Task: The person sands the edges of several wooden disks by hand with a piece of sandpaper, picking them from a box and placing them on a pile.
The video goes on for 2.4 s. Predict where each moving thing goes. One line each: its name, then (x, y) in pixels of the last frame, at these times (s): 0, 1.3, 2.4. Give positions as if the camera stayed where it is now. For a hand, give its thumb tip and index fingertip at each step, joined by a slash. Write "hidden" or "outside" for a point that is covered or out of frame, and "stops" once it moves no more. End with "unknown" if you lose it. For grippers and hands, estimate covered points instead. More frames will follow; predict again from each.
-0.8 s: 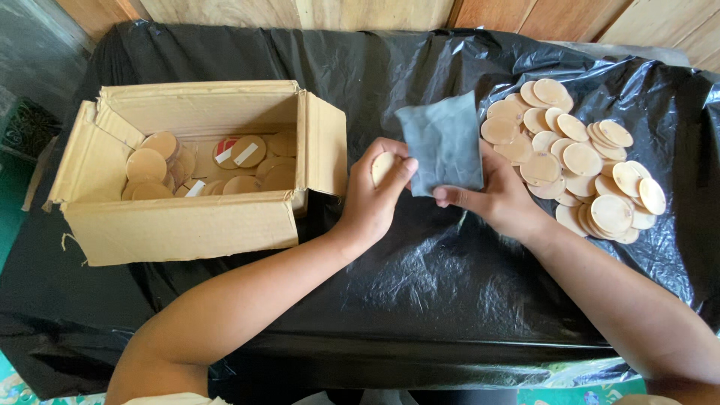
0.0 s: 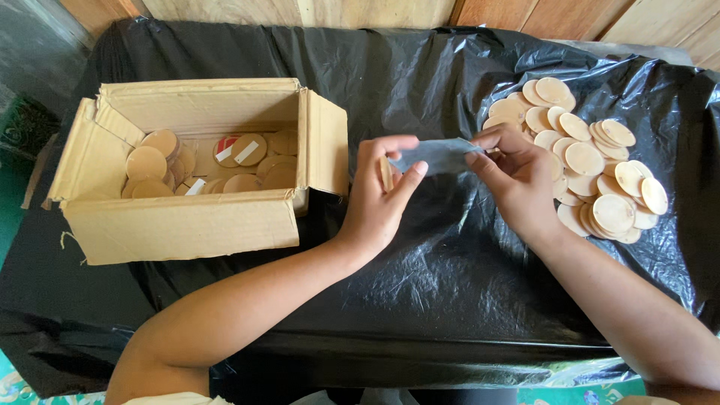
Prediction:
gray-blue sandpaper sheet: (439, 156) (479, 188) (458, 209)
round wooden disk: (386, 173) (414, 186) (405, 185)
left hand: (421, 164)/(410, 138) (410, 149)/(406, 161) (428, 158)/(420, 177)
right hand: (469, 158)/(470, 151) (447, 183)/(477, 174) (441, 208)/(423, 202)

